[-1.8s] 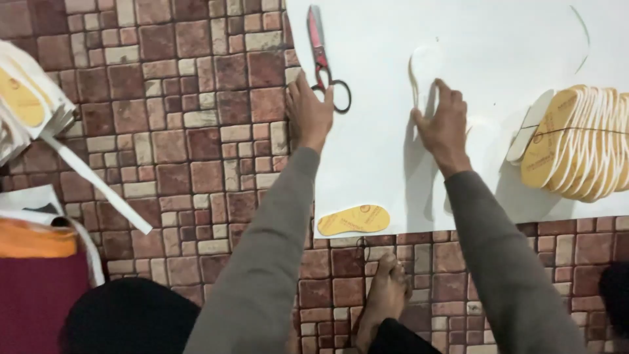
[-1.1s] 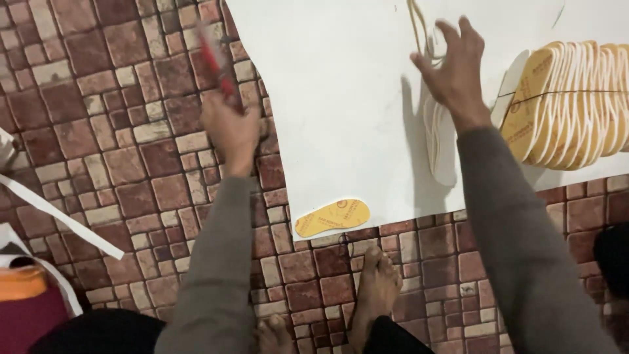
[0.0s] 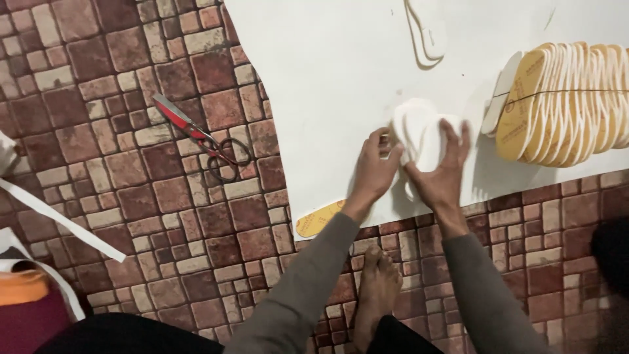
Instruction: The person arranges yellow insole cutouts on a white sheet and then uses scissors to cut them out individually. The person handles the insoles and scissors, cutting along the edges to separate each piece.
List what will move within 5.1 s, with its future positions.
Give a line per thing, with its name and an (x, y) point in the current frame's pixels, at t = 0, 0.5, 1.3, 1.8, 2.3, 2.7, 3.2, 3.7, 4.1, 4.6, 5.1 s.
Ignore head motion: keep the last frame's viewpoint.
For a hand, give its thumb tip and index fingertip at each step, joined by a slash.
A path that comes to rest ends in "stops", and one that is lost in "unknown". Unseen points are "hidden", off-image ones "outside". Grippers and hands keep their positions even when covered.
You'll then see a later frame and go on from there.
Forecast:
yellow insole with white back: (432, 148) (367, 139) (329, 174) (324, 192) stops
yellow insole with white back: hidden (447, 126) (445, 142) (445, 142) (445, 142) (445, 142) (445, 142) (445, 142) (449, 136) (370, 167) (323, 160)
left hand: (404, 147)/(389, 129) (375, 120)/(369, 106) (296, 188)/(292, 180) (296, 209)/(288, 201) (295, 211)/(286, 203) (296, 211)/(286, 203) (295, 211)/(286, 202) (300, 207)/(293, 197) (365, 200)/(362, 190) (341, 194)/(336, 184) (295, 171)/(283, 163)
right hand: (407, 161)/(443, 117) (421, 147)/(454, 100) (355, 184)/(363, 163) (361, 197)/(359, 177) (358, 197)/(352, 183) (358, 197)/(350, 183) (360, 197)/(352, 183) (412, 166)/(444, 138) (423, 170)/(464, 146) (360, 176)/(370, 159) (351, 172)/(356, 149)

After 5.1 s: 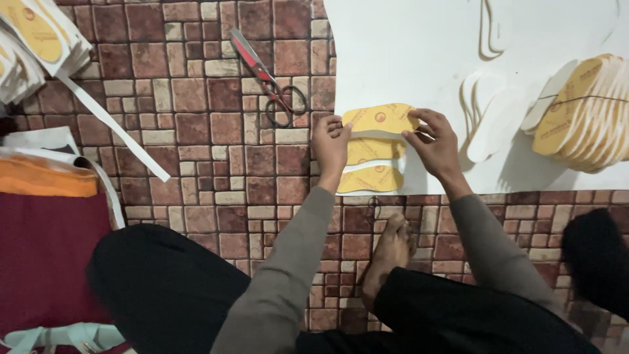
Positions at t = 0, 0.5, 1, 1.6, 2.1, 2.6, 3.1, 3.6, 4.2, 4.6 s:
yellow insole with white back: (492, 126) (492, 126) (492, 126) (492, 126) (492, 126) (506, 111) (428, 91) (387, 76) (385, 80) (383, 83)
left hand: (349, 125)/(338, 117) (345, 128)/(338, 120) (342, 128)/(335, 119) (343, 129)/(337, 120) (342, 129)/(338, 119) (363, 119)/(364, 108) (403, 82)/(394, 52) (360, 81)/(345, 70) (352, 89)/(341, 77) (352, 93)/(343, 79)
right hand: (405, 133)/(415, 113) (407, 135)/(406, 112) (403, 135)/(405, 117) (406, 134)/(407, 115) (409, 134)/(406, 121) (480, 141)/(494, 116) (450, 113)/(462, 85) (415, 84)/(429, 64) (412, 94)/(418, 80) (411, 99)/(417, 84)

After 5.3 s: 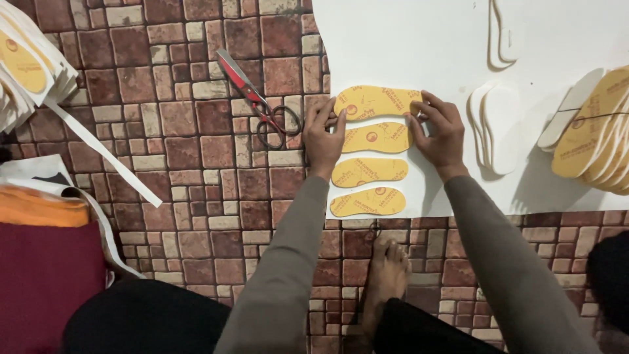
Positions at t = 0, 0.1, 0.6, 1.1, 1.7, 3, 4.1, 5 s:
yellow insole with white back: (503, 129) (503, 129) (503, 129) (501, 109) (421, 73) (377, 41) (378, 49) (378, 58)
left hand: (344, 111)/(333, 98) (344, 111)/(333, 98) (346, 110)/(335, 99) (358, 121)/(354, 109) (383, 107)/(364, 89) (341, 66)/(335, 55) stops
right hand: (408, 116)/(413, 103) (409, 116)/(414, 102) (407, 114)/(413, 101) (480, 113)/(508, 87) (449, 95)/(467, 58) (415, 74)/(415, 61) (417, 72)/(414, 59) (422, 76)/(420, 62)

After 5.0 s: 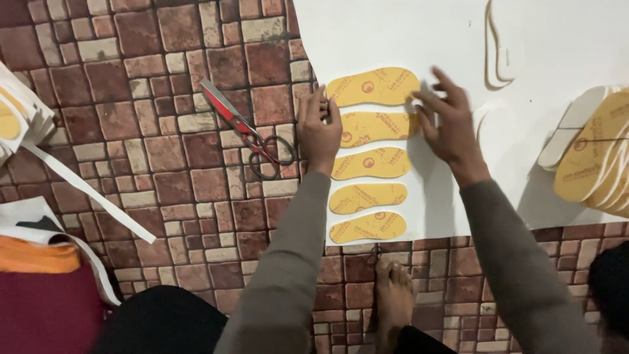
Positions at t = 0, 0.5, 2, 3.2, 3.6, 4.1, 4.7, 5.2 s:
yellow insole with white back: (497, 138) (500, 142) (362, 41) stops
yellow insole with white back: hidden hidden hidden hidden hidden (506, 123) (372, 4) outside
left hand: (331, 100)/(324, 86) (355, 149)/(353, 134) (326, 51)/(313, 41) (322, 50)/(314, 41) (321, 54)/(315, 46) (333, 68)/(321, 50) (340, 36)/(333, 33) (313, 5)/outside
right hand: (419, 106)/(416, 92) (482, 154)/(518, 130) (403, 49)/(401, 39) (407, 48)/(403, 40) (445, 84)/(455, 61) (485, 119)/(508, 77) (412, 4)/outside (386, 1)/outside

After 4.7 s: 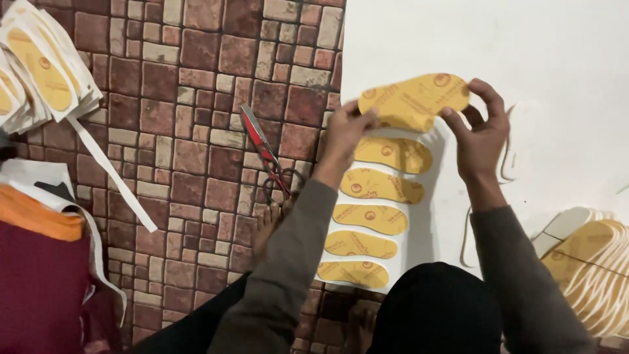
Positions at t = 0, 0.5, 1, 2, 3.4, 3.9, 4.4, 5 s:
yellow insole with white back: (413, 96) (393, 73) stops
yellow insole with white back: (472, 239) (472, 239) (472, 239) (472, 239) hidden (440, 192) (413, 77) (398, 33)
left hand: (378, 110)/(373, 103) (362, 75)/(349, 61) (356, 71)/(350, 57) (356, 72)/(349, 61) (355, 72)/(354, 65) (448, 178)/(453, 139) (382, 74)/(371, 62) (356, 34)/(354, 20)
right hand: (446, 108)/(475, 86) (425, 90)/(431, 74) (425, 90)/(430, 74) (427, 92)/(432, 77) (469, 150)/(479, 134) (442, 201)/(452, 178) (449, 92)/(472, 72) (439, 48)/(438, 32)

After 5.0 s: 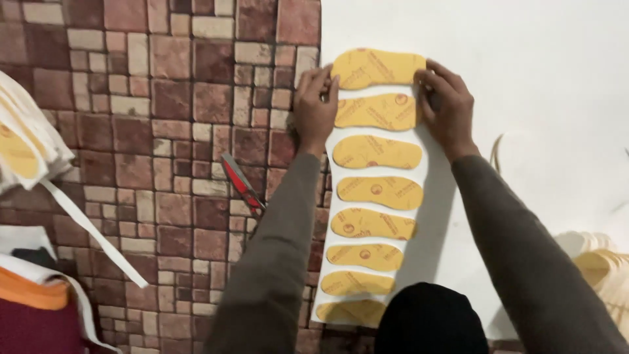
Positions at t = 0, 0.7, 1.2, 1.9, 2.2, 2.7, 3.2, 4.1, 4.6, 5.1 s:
small yellow insole with white back: hidden hidden hidden hidden hidden hidden (497, 169) (371, 24) stops
left hand: (335, 78)/(331, 64) (337, 75)/(331, 62) (336, 75)/(333, 61) (338, 75)/(334, 63) (338, 75)/(334, 63) (338, 74)/(333, 59) (430, 133)/(430, 121) (334, 25)/(324, 20) stops
right hand: (422, 88)/(420, 73) (418, 85)/(419, 74) (419, 85)/(419, 73) (419, 85)/(419, 75) (420, 84)/(420, 73) (439, 96)/(440, 74) (501, 142)/(524, 116) (409, 39)/(406, 16) stops

